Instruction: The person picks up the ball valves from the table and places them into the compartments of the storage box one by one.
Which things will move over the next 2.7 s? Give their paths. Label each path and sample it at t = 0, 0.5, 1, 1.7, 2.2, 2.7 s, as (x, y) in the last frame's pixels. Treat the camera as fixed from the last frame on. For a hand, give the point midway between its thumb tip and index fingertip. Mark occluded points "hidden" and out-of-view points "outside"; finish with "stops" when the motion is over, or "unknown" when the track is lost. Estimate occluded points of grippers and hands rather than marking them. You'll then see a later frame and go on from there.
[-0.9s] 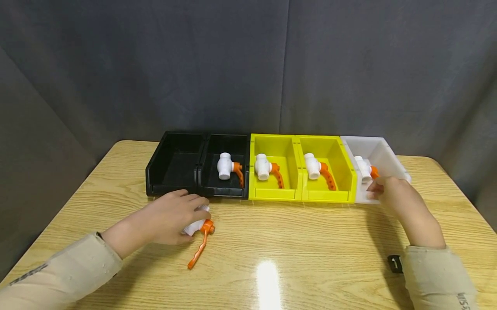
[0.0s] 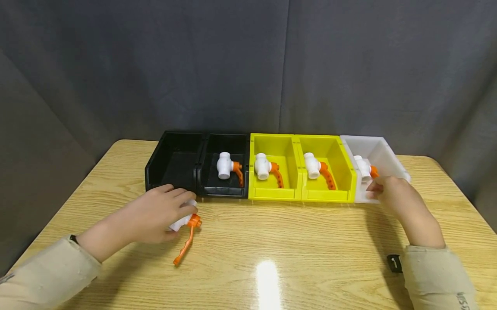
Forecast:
white ball valve with orange handle: (187, 220) (178, 206) (173, 191) (170, 167) (170, 160) (175, 154)
left hand: (191, 218) (183, 205) (178, 192) (176, 171) (177, 165) (181, 158)

